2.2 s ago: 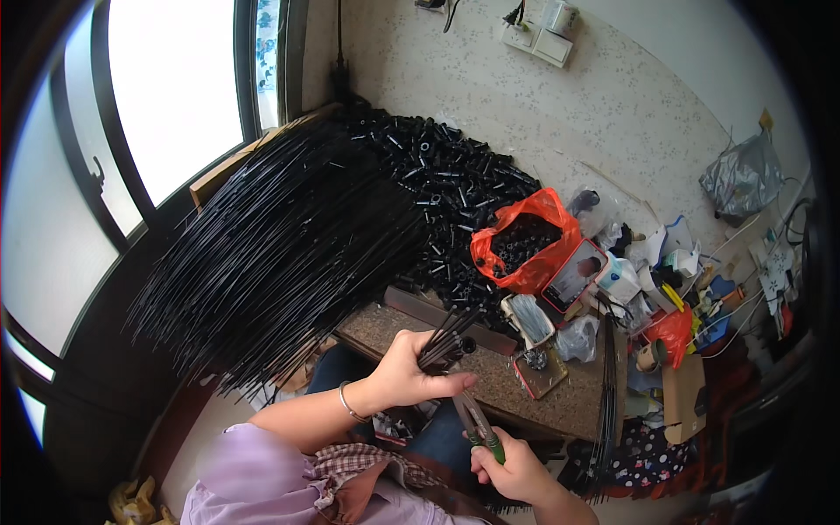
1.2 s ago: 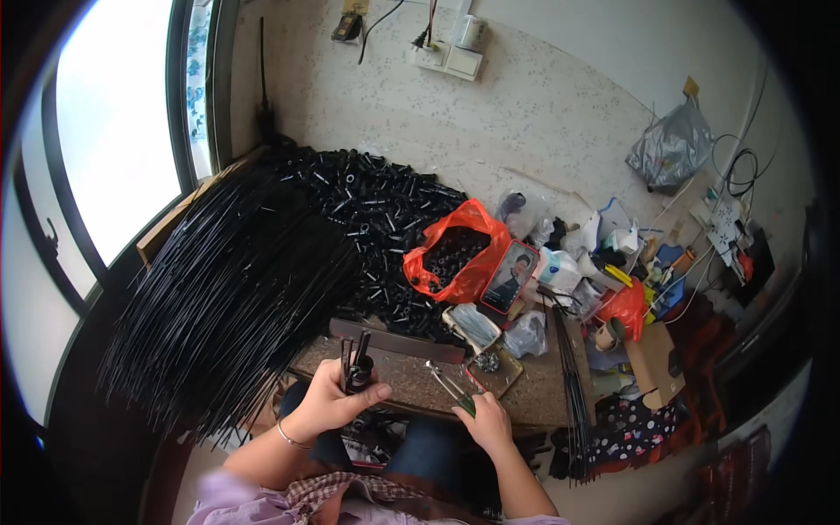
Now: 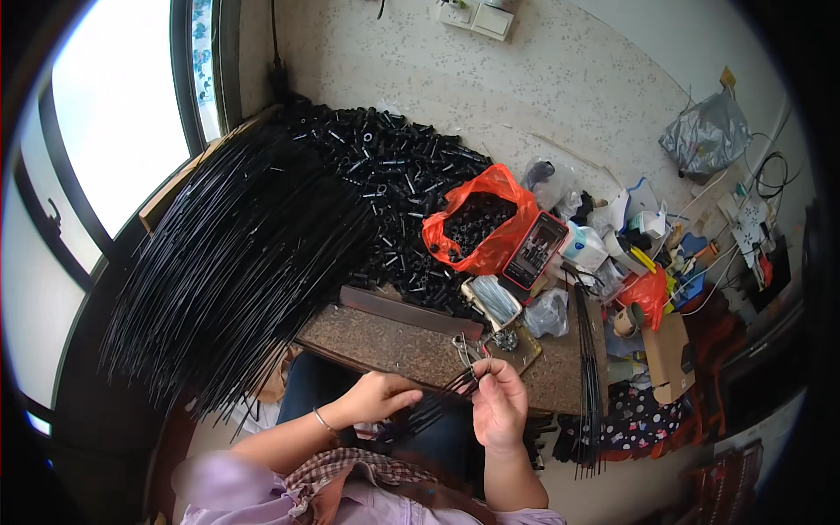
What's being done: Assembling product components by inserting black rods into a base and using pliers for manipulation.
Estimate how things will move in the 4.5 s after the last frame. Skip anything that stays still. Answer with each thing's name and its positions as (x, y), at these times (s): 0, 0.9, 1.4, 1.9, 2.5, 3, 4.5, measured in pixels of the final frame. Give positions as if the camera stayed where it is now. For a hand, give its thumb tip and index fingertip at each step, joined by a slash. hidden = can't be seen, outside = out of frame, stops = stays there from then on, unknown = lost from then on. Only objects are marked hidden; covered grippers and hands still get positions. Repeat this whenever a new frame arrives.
bundle of black umbrella ribs with hub: (427, 407) (465, 365) (438, 373) (397, 412) (417, 401) stops
black plastic notched cap: hidden hidden (469, 319) (419, 372) (449, 367) (459, 361) (419, 374)
left hand: (412, 402)/(410, 391) (455, 242)/(455, 238) (458, 315)/(464, 305) (407, 371)/(413, 360) (428, 365)/(433, 352) (445, 373)/(442, 365) (416, 386)/(430, 388)
right hand: (487, 377)/(476, 366) (509, 334)/(504, 323) (480, 343)/(476, 332) (433, 386)/(431, 372) (449, 386)/(444, 362) (457, 375)/(462, 354) (437, 394)/(452, 378)

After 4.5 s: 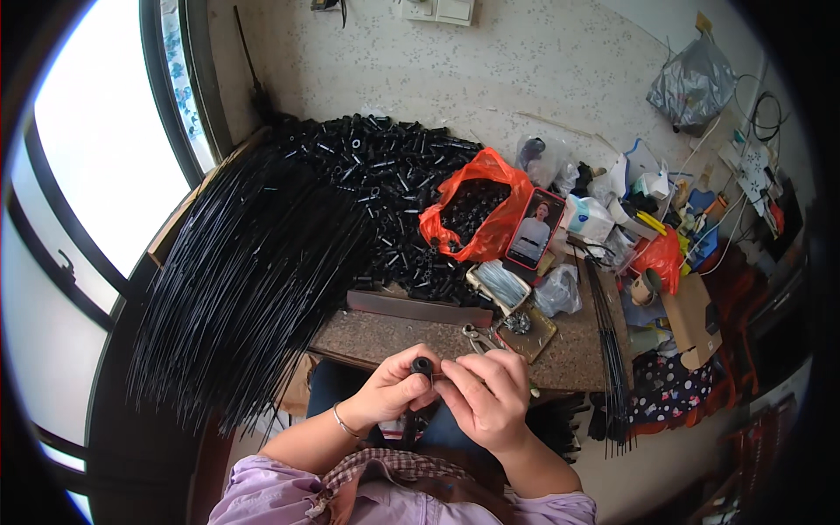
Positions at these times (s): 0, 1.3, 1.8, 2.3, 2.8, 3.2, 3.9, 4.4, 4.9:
green-handled pliers: (488, 344) (475, 368) (445, 386) (448, 377) (456, 376) (456, 376) (449, 403) (446, 404) (496, 319)
bundle of black umbrella ribs with hub: (419, 394) (378, 368) (352, 374) (352, 355) (372, 351) (371, 348) (398, 357) (420, 363) (413, 357)
black plastic notched cap: (421, 366) hidden hidden (350, 339) (371, 339) (370, 334) (396, 345) (418, 352) (412, 347)
left hand: (417, 377)/(435, 379) (380, 317)/(419, 316) (364, 329)/(398, 314) (380, 336)/(395, 315) (419, 389)/(416, 324) (418, 390)/(408, 315) (445, 379)/(434, 331) (461, 363)/(453, 337) (458, 367)/(449, 326)
right hand: (441, 385)/(452, 367) (475, 423)/(482, 412) (486, 426)/(492, 414) (469, 400)/(473, 374) (476, 409)/(476, 386) (466, 409)/(476, 377) (445, 441)/(434, 420) (433, 437)/(430, 436) (514, 333)/(518, 324)

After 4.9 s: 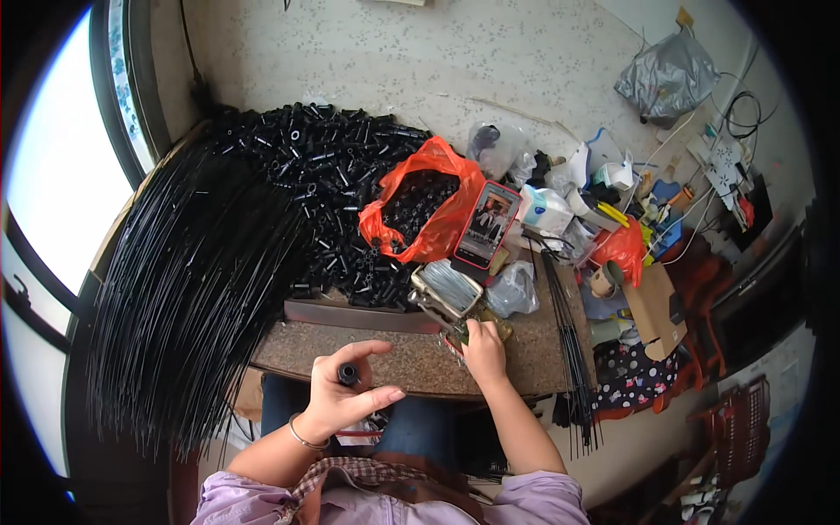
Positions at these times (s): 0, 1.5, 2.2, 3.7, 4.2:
green-handled pliers: (446, 322) (500, 392) (506, 391) (376, 431) (403, 371)
bundle of black umbrella ribs with hub: (349, 385) (387, 434) (386, 419) (300, 413) (307, 393)
black plastic notched cap: (348, 374) (387, 421) (385, 410) (297, 402) (306, 382)
left hand: (400, 394)/(387, 348) (439, 450)/(420, 382) (426, 438)/(412, 361) (355, 434)/(342, 395) (344, 383)/(349, 356)
right hand: (465, 336)/(470, 327) (411, 429)/(435, 409) (406, 413)/(430, 400) (383, 457)/(378, 424) (412, 408)/(419, 375)

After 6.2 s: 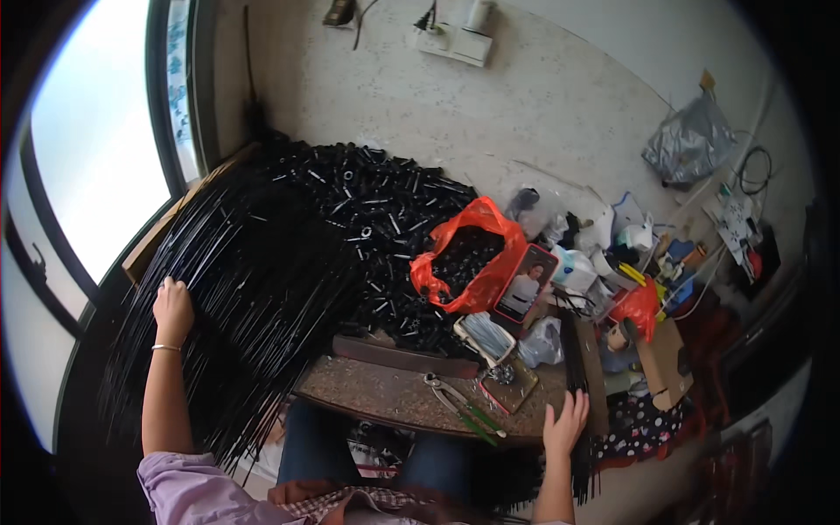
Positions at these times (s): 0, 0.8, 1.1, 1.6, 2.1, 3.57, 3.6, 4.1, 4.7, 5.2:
bundle of black umbrella ribs: (181, 269) (192, 237) (268, 120) (381, 191) (431, 281) (421, 296) (422, 298) (430, 323) (432, 319) (490, 369)
left hand: (191, 290)/(190, 289) (197, 251)/(185, 251) (256, 157)/(246, 168) (408, 223)/(394, 234) (447, 298)/(445, 302) (447, 341)/(444, 346) (445, 339)/(442, 344) (452, 371)/(456, 373) (451, 365)/(456, 361) (467, 430)/(475, 426)
right hand: (553, 414)/(573, 401) (458, 416)/(459, 399) (457, 415)/(458, 399) (464, 413)/(468, 400) (412, 421)/(419, 394) (492, 406)/(457, 407) (502, 402)/(471, 404) (461, 395)/(462, 392) (464, 410)/(468, 410) (494, 393)/(470, 390)

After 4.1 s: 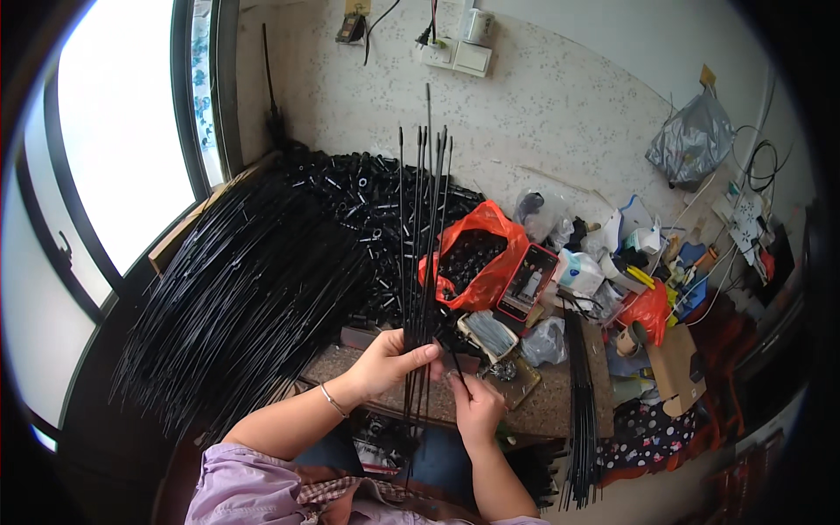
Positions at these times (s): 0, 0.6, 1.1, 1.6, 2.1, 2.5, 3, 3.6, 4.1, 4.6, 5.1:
bundle of black umbrella ribs: (420, 308) (422, 304) (479, 355) (433, 384) (427, 377) (413, 362) (415, 375) (416, 373) (412, 371) (411, 358) (415, 346)
left hand: (438, 351)/(443, 353) (436, 345)/(443, 342) (454, 412)/(463, 409) (422, 418)/(424, 406) (403, 435)/(418, 430) (411, 427)/(431, 414) (397, 435)/(419, 431) (413, 433)/(431, 424) (415, 426)/(421, 411) (425, 417)/(437, 407) (431, 397)/(441, 387)
right hand: (452, 381)/(454, 378) (455, 396)/(460, 397) (487, 382)/(463, 378) (488, 299)/(467, 291) (452, 350)/(433, 357) (440, 393)/(411, 375) (420, 357)/(427, 369) (442, 363)/(436, 359) (417, 413)/(410, 399) (454, 342)/(440, 327) (486, 336)/(488, 334)

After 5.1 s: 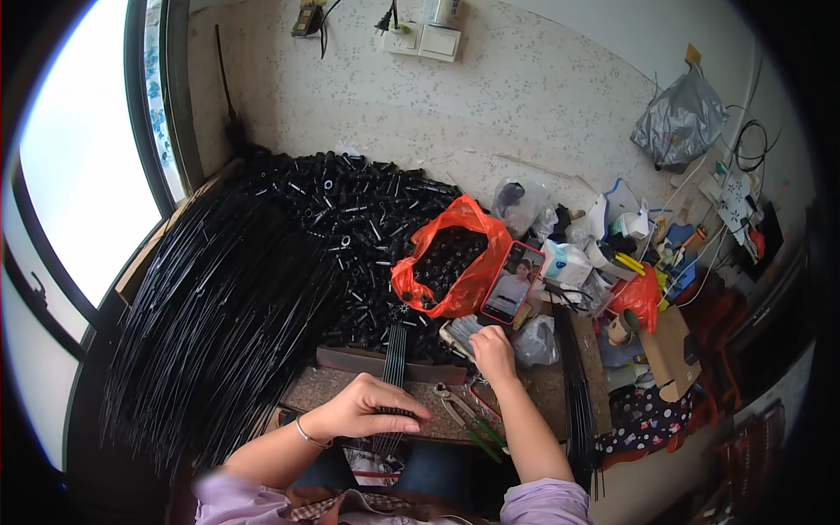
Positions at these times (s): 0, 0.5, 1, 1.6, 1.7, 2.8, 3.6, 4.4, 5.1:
bundle of black umbrella ribs: (392, 374) (380, 389) (381, 391) (386, 384) (386, 383) (385, 395) stops
thin metal wire: hidden (431, 405) (431, 423) (429, 425) (419, 428) hidden hidden hidden hidden
thin metal wire: hidden hidden hidden hidden hidden hidden (419, 344) (406, 357) (405, 357)
left hand: (415, 428)/(425, 416) (420, 423)/(427, 408) (430, 441)/(435, 423) (430, 441)/(433, 423) (428, 440)/(433, 423) (388, 471)/(392, 415) (381, 461)/(392, 417) unknown
right hand: (470, 343)/(472, 340) (453, 421)/(443, 407) (454, 430)/(438, 419) (436, 429)/(423, 410) (431, 429)/(417, 409) (471, 341)/(473, 339) (430, 347)/(428, 344) (419, 361)/(413, 357) (420, 361)/(413, 356)

